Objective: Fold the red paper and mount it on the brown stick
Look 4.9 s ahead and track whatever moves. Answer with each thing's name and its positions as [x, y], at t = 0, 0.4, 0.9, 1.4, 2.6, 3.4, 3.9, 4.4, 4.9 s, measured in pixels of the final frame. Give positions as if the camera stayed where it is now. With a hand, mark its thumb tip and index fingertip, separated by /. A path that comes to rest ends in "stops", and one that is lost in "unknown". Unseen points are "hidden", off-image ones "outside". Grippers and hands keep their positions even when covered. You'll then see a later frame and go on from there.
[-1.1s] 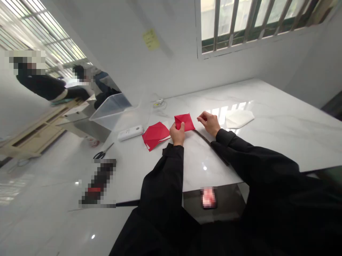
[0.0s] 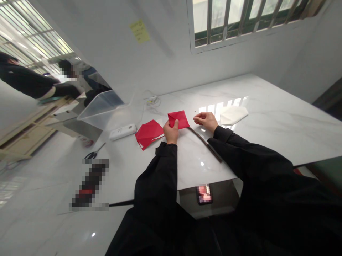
folded red paper: [178, 119] [179, 119] [179, 119] [183, 120] [186, 121] stops
left hand: [177, 119]/[177, 121] [177, 119]/[177, 121] [177, 119]/[177, 122] [182, 120]/[180, 121] [187, 121]/[186, 121] stops

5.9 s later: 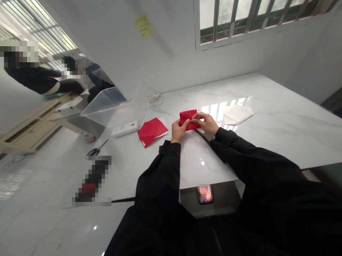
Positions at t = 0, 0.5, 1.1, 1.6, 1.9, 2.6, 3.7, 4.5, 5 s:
right hand: [192, 120]/[192, 120] [192, 120]/[192, 121] [193, 120]/[193, 121] [192, 119]/[194, 119] [190, 119]/[196, 106] [191, 119]/[195, 107] [192, 120]/[194, 114] [190, 120]/[190, 117] [192, 118]/[193, 117]

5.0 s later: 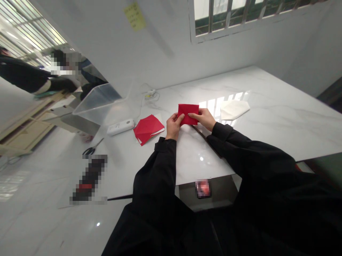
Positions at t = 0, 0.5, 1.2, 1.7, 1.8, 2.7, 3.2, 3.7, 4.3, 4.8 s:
folded red paper: [188, 114] [192, 109] [199, 108] [190, 116] [191, 115] [192, 114] [191, 107] [191, 109] [196, 112] [196, 113]
brown stick: [205, 138] [205, 138] [177, 142] [171, 147] [172, 147] [172, 148] [177, 150] [176, 148] stops
left hand: [185, 114]/[183, 113] [178, 112]/[178, 113] [184, 119]/[182, 112] [185, 118]/[188, 107] [186, 119]/[189, 107] [187, 121]/[190, 108] [189, 119]/[190, 112] [184, 116]/[184, 105] [186, 119]/[189, 106] [189, 121]/[192, 107]
right hand: [188, 115]/[188, 113] [193, 109]/[194, 107] [199, 108]/[197, 108] [193, 114]/[193, 112] [193, 114]/[193, 111] [193, 112]/[195, 111] [193, 109]/[190, 105] [194, 110]/[191, 107] [197, 113]/[198, 110] [195, 113]/[197, 111]

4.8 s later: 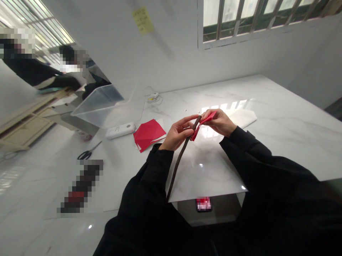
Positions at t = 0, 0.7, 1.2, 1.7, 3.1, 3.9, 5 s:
brown stick: [179, 158] [180, 160] [181, 160] [178, 156] [177, 157] [177, 158] [191, 161]
left hand: [195, 131]/[199, 116] [194, 131]/[197, 118] [196, 131]/[196, 119] [192, 127]/[192, 113] [192, 132]/[197, 117] [193, 133]/[193, 123] [202, 137]/[196, 122]
right hand: [202, 123]/[203, 120] [202, 121]/[199, 116] [202, 119]/[200, 115] [206, 120]/[200, 119] [200, 123]/[202, 119] [201, 122]/[197, 113] [199, 119]/[200, 119]

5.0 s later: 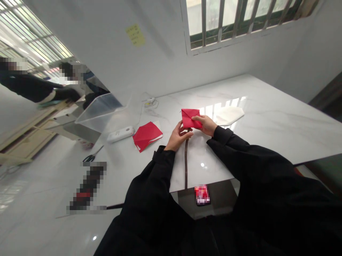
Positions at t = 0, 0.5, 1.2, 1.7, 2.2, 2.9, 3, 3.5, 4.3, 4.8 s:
folded red paper: [191, 119] [191, 119] [188, 116] [179, 113] [181, 113] [183, 115] [182, 115] [181, 114] [188, 116] [188, 116]
brown stick: [186, 156] [185, 156] [184, 153] [184, 147] [183, 149] [183, 150] [183, 150] [183, 149] [179, 153] [178, 151]
small metal pin: hidden hidden [189, 116] [179, 113] [182, 114] [183, 115] [183, 115] [182, 114] [189, 116] [189, 116]
left hand: [194, 134]/[189, 121] [190, 134]/[188, 128] [187, 131]/[185, 125] [183, 126]/[179, 120] [184, 127]/[181, 121] [184, 128]/[181, 122] [184, 128]/[181, 121] [184, 127]/[181, 121] [186, 130]/[184, 122] [185, 128]/[184, 125]
right hand: [191, 118]/[192, 118] [191, 119]/[191, 118] [194, 114]/[193, 116] [188, 117]/[187, 122] [195, 111]/[194, 113] [198, 111]/[195, 119] [197, 111]/[194, 120] [196, 111]/[194, 119] [197, 112]/[200, 127] [199, 110]/[197, 111]

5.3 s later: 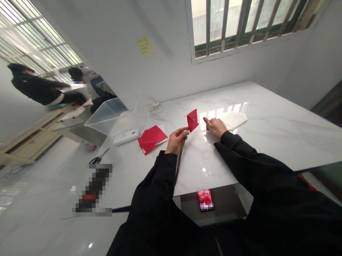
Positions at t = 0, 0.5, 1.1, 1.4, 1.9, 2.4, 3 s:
folded red paper: [192, 120] [178, 114] [180, 117] [175, 124] [175, 126] [178, 127] [182, 129]
brown stick: [180, 153] [188, 147] [194, 147] [197, 151] [198, 153] [203, 155] [206, 158]
small metal pin: [193, 119] [178, 114] [180, 116] [175, 122] [175, 124] [178, 126] [181, 128]
left hand: [189, 131]/[188, 128] [182, 128]/[180, 125] [183, 128]/[180, 126] [175, 125]/[176, 126] [174, 125]/[174, 126] [176, 125]/[177, 126] [181, 127]/[182, 127]
right hand: [204, 118]/[208, 131] [189, 137]/[188, 144] [189, 145]/[190, 149] [191, 150]/[194, 154] [191, 149]/[191, 152] [189, 131]/[187, 133] [189, 132]/[189, 132]

